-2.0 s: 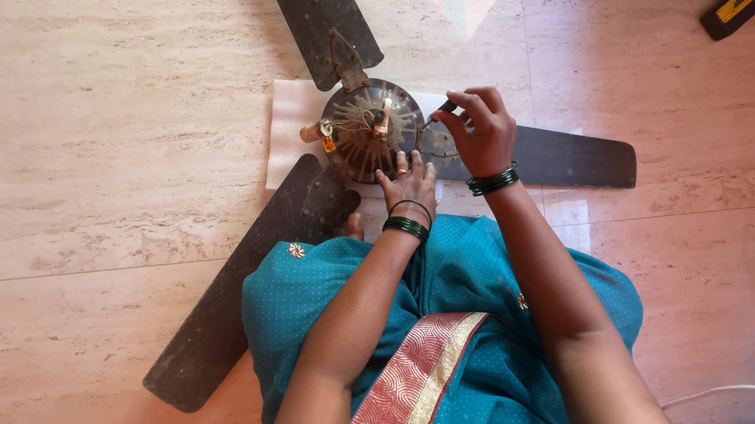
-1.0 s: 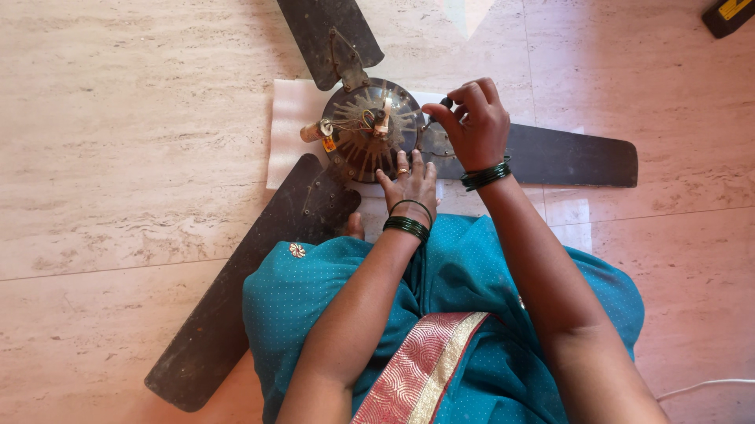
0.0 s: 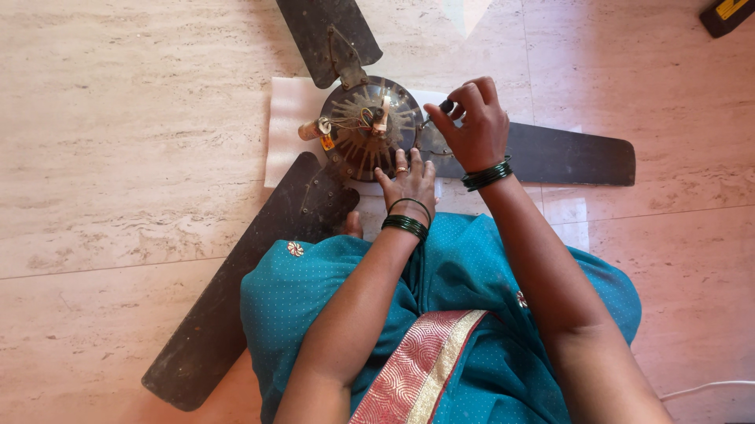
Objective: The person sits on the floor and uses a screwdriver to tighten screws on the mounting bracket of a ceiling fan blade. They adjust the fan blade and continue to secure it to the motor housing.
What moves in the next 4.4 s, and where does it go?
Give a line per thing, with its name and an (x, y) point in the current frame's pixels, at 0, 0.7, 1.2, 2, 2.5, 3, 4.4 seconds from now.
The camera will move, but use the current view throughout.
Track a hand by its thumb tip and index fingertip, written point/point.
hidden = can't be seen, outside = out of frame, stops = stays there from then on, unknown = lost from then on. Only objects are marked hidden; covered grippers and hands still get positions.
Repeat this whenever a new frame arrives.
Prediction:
black-handled screwdriver: (440, 111) (430, 111) (430, 116) (432, 114) (429, 103) (412, 71) (440, 64)
right hand: (424, 108)/(450, 103) (428, 107)/(432, 86) (426, 104)/(434, 88) (433, 104)/(440, 90) (425, 109)/(438, 114) (433, 110)/(431, 99) (465, 83)/(462, 76)

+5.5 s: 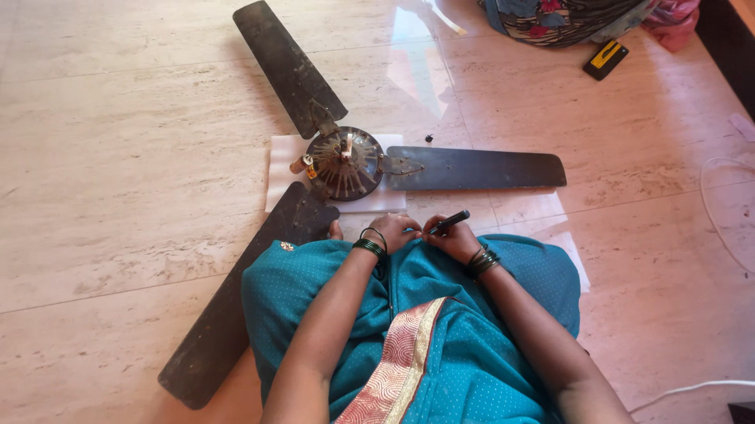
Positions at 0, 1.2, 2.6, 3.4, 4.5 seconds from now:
black-handled screwdriver: (444, 225) (443, 222) (442, 193) (439, 173) (415, 138)
left hand: (420, 236)/(419, 232) (404, 244)/(404, 242) (364, 194)/(349, 178) (374, 192)/(345, 162) (363, 193)/(330, 171)
right hand: (426, 239)/(426, 232) (464, 214)/(467, 208) (446, 193)/(451, 172) (445, 175)/(446, 158) (418, 133)/(426, 119)

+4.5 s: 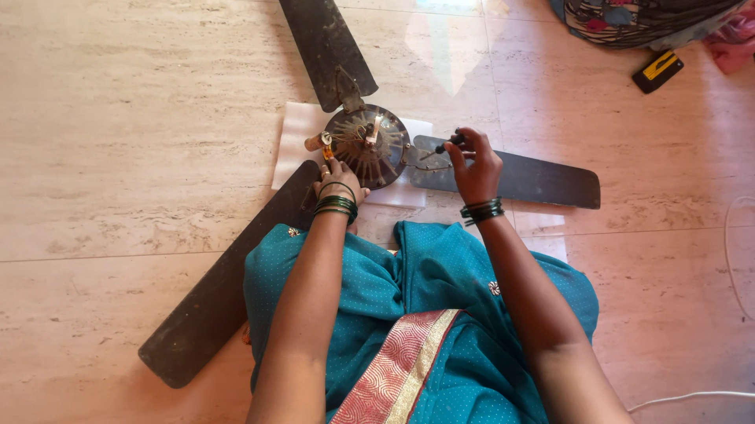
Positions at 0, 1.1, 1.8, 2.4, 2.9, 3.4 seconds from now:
black-handled screwdriver: (442, 147) (421, 130) (419, 129) (414, 126) (421, 127) (421, 125)
right hand: (448, 142)/(460, 130) (421, 123)/(433, 111) (418, 123)/(423, 105) (401, 128)/(415, 120) (430, 114)/(424, 95) (431, 111)/(426, 96)

